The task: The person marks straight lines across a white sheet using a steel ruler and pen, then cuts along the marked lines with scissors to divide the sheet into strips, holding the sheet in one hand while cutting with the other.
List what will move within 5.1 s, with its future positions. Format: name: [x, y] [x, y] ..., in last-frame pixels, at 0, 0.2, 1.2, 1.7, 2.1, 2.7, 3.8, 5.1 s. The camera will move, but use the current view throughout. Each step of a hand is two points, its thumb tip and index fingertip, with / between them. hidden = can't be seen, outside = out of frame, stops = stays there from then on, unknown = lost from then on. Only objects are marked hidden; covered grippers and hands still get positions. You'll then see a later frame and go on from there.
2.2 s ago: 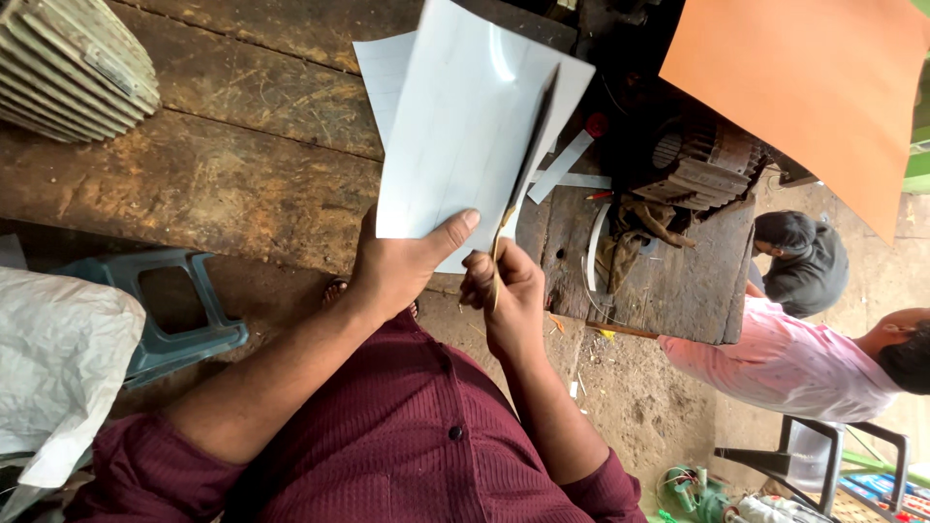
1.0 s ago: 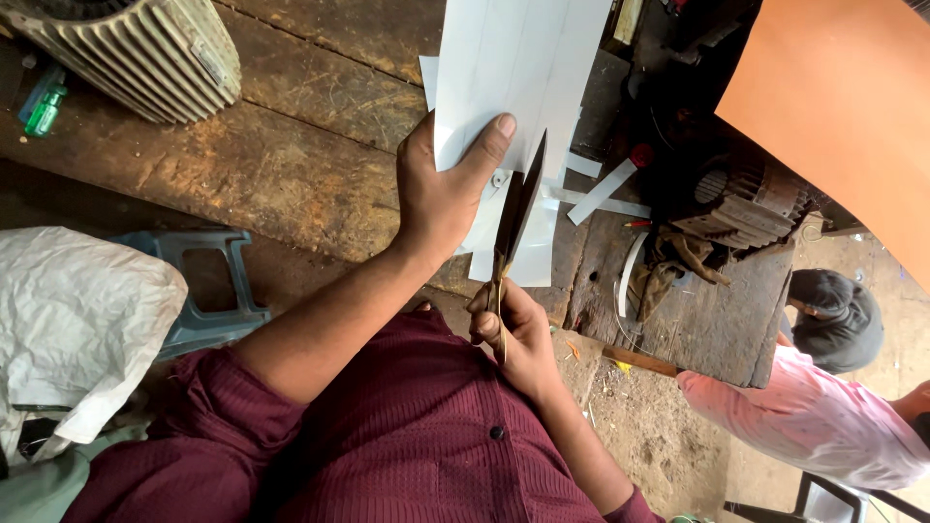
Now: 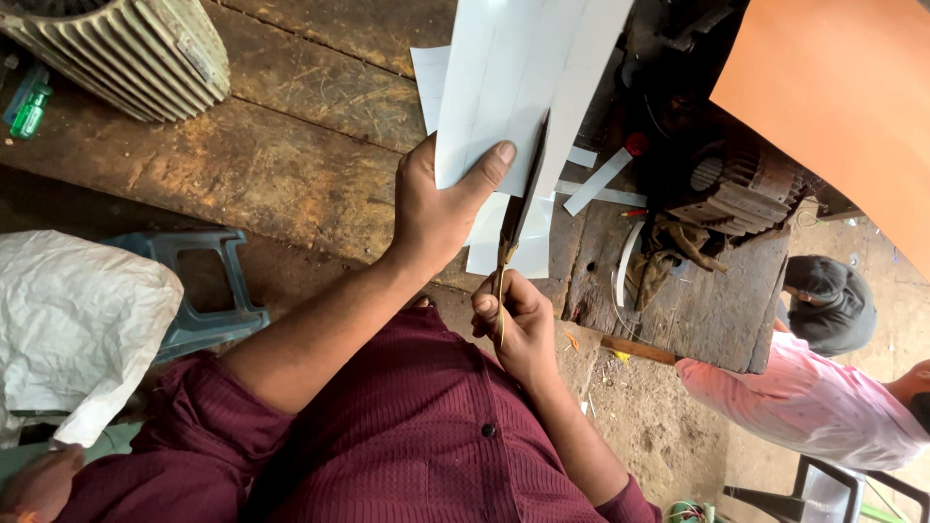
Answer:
large brass-handled scissors: [513, 232] [532, 225] [563, 213] [554, 224] [554, 209] [504, 246] [529, 234] [559, 220]
narrow white lined sheet: [523, 87] [547, 101] [554, 141] [548, 144] [514, 105] [531, 82] [555, 115] [554, 176]
left hand: [505, 153]/[505, 155] [518, 170]/[517, 170] [529, 212]/[526, 211] [526, 213]/[526, 210] [488, 163]/[488, 145] [504, 125]/[468, 45] [519, 180]/[499, 104] [521, 237]/[515, 176]
right hand: [479, 298]/[482, 304] [497, 287]/[488, 289] [519, 269]/[512, 280] [532, 232]/[519, 249] [521, 260]/[508, 270] [480, 321]/[474, 309] [495, 302]/[490, 302] [517, 277]/[508, 288]

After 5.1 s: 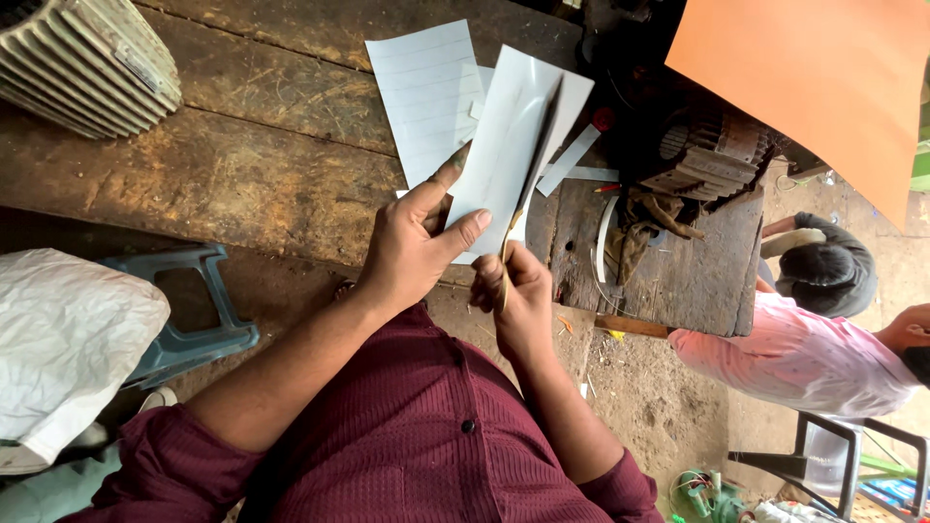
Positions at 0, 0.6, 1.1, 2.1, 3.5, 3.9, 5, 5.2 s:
large brass-handled scissors: [525, 196] [506, 198] [425, 220] [375, 208] [404, 183] [412, 173] [468, 243] [436, 251]
narrow white lined sheet: [511, 150] [470, 109] [435, 8] outside [405, 69] [411, 82] hidden hidden
left hand: [485, 215]/[473, 154] [432, 169]/[435, 149] [411, 100]/[371, 15] outside/[322, 16] [348, 92]/[354, 122] [356, 106]/[360, 131] [390, 101]/[369, 109] [398, 119]/[379, 134]
right hand: [487, 257]/[481, 270] [480, 247]/[472, 262] [402, 302]/[402, 291] [328, 288]/[346, 287] [345, 247]/[355, 259] [351, 239]/[359, 252] [438, 270]/[430, 292] [408, 285]/[409, 305]

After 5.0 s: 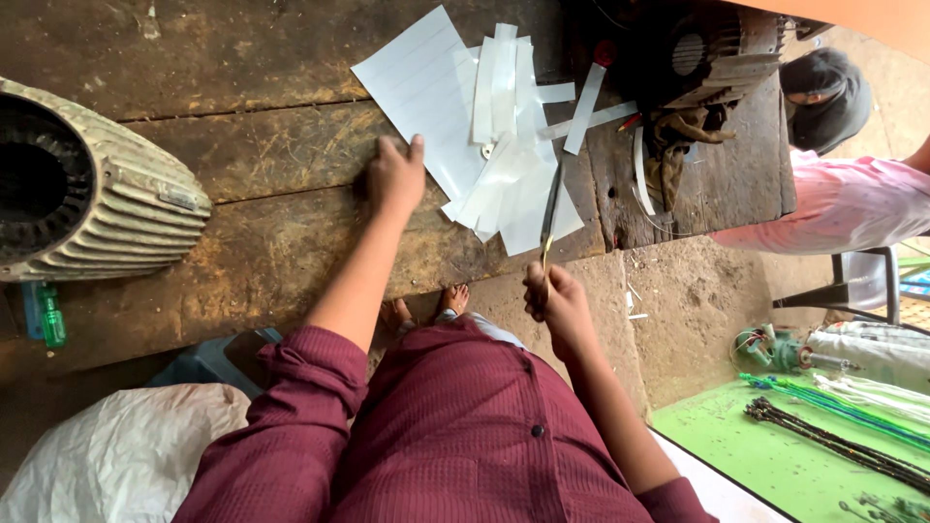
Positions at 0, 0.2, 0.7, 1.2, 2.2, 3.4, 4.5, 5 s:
large brass-handled scissors: [549, 230] [517, 245] [542, 207] [568, 133] [496, 232] [530, 224] [578, 199] [594, 147]
wide white lined sheet: [421, 94] [429, 91] [384, 50] [372, 125] [251, 111] [395, 138] [452, 162] [500, 131]
left hand: [425, 121]/[401, 133] [434, 134]/[417, 153] [343, 97]/[346, 79] [435, 205]/[438, 182] [444, 126]/[448, 119] [498, 202]/[491, 187] [527, 241]/[524, 224] [513, 211]/[502, 192]
right hand: [532, 264]/[528, 285] [506, 286]/[509, 302] [524, 258]/[519, 266] [519, 202]/[526, 204] [483, 323]/[482, 312] [496, 301]/[499, 303] [537, 268]/[532, 278] [572, 209]/[559, 229]

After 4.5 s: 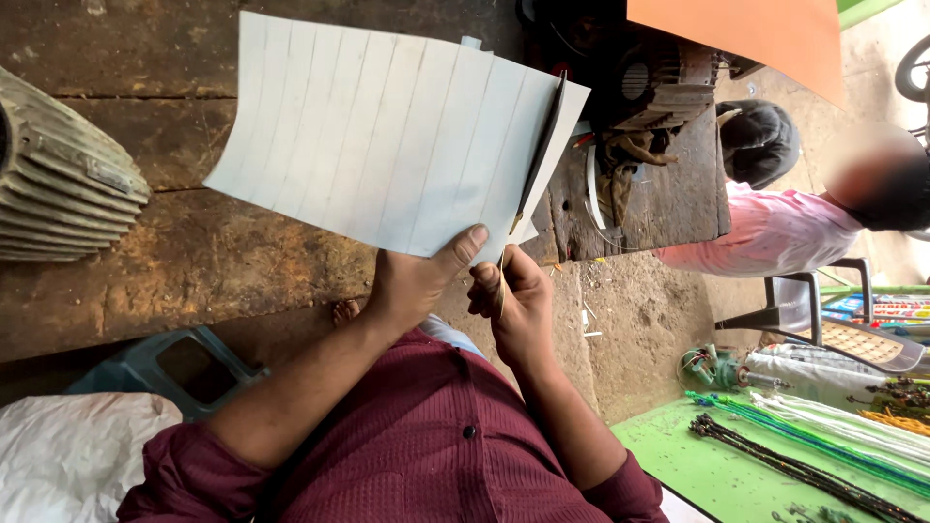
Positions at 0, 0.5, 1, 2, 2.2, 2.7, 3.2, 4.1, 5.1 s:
large brass-handled scissors: [525, 199] [540, 150] [525, 158] [529, 204] [544, 193] [566, 187] [564, 190] [573, 173] [525, 218]
wide white lined sheet: [389, 137] [410, 122] [376, 86] [392, 79] [439, 87] [464, 107] [453, 113] [404, 147] [374, 126]
left hand: [473, 236]/[471, 221] [460, 205]/[451, 187] [461, 158]/[453, 155] [521, 135]/[511, 144] [545, 158]/[529, 154] [562, 184]/[551, 177] [528, 193]/[525, 190] [522, 217]/[517, 221] [510, 138]/[503, 140]
right hand: [483, 265]/[479, 277] [519, 209]/[507, 229] [518, 213]/[499, 231] [528, 278]/[516, 276] [535, 273]/[531, 276] [551, 266]/[539, 266] [551, 263]/[541, 268] [554, 238]/[544, 249] [535, 299]/[514, 286]

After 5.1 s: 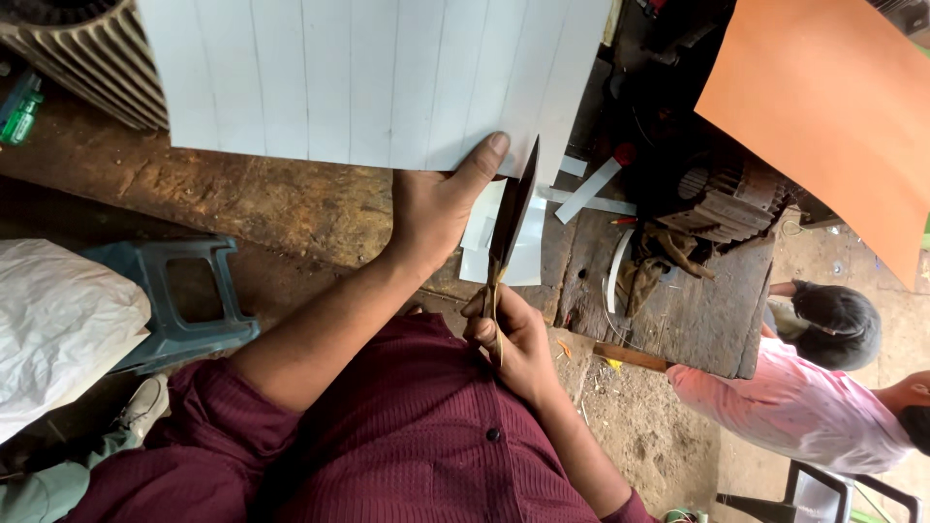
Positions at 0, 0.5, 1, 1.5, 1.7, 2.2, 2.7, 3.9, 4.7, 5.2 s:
large brass-handled scissors: [504, 247] [504, 242] [528, 232] [550, 229] [565, 223] [588, 205] [570, 204] [523, 253] [551, 235] [568, 218]
wide white lined sheet: [371, 80] [356, 79] [400, 88] [418, 106] [431, 116] [441, 127] [439, 127] [420, 110] [449, 131] [453, 141]
left hand: [497, 143]/[495, 149] [496, 146]/[492, 169] [514, 186]/[508, 183] [522, 218]/[518, 210] [523, 235]/[524, 228] [530, 246]/[530, 232] [487, 207]/[479, 182] [504, 174]/[498, 163] [516, 220]/[510, 209] [513, 234]/[514, 222]
right hand: [476, 326]/[471, 314] [476, 315]/[475, 312] [488, 301]/[486, 303] [505, 288]/[499, 294] [519, 282]/[509, 284] [545, 261]/[525, 264] [533, 253]/[524, 270] [492, 322]/[483, 315] [513, 299]/[500, 296] [527, 277]/[510, 280]

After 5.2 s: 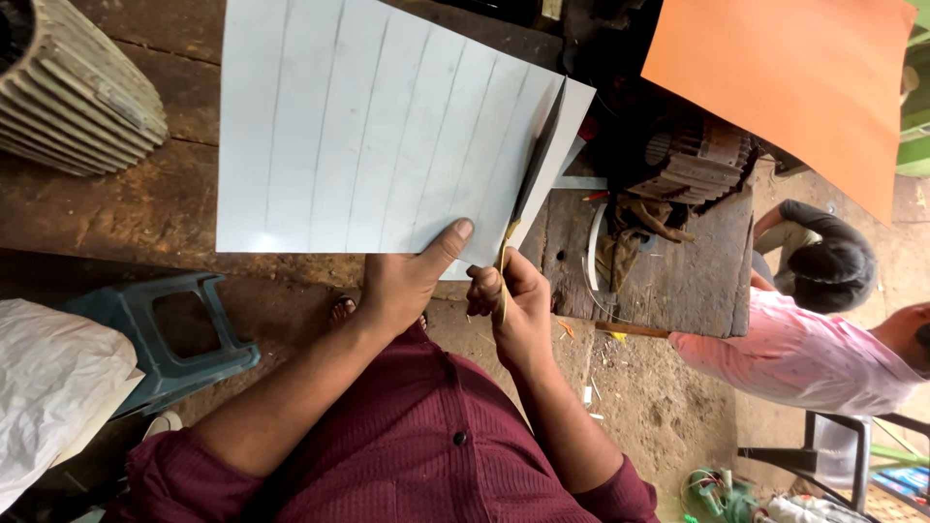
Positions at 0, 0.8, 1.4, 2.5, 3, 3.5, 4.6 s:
large brass-handled scissors: [520, 203] [520, 168] [455, 241] [474, 226] [492, 207] [504, 199] [443, 243]
wide white lined sheet: [385, 142] [394, 124] [324, 73] [359, 91] [383, 108] [392, 134] [334, 66]
left hand: [462, 229]/[464, 215] [445, 204]/[452, 219] [413, 129]/[412, 133] [439, 169]/[434, 163] [456, 199]/[447, 179] [459, 220]/[456, 208] [399, 140]/[393, 118]
right hand: [486, 269]/[474, 274] [488, 216]/[488, 238] [442, 321]/[434, 308] [444, 295]/[448, 301] [458, 276]/[460, 285] [468, 262]/[463, 274] [439, 323]/[423, 306]

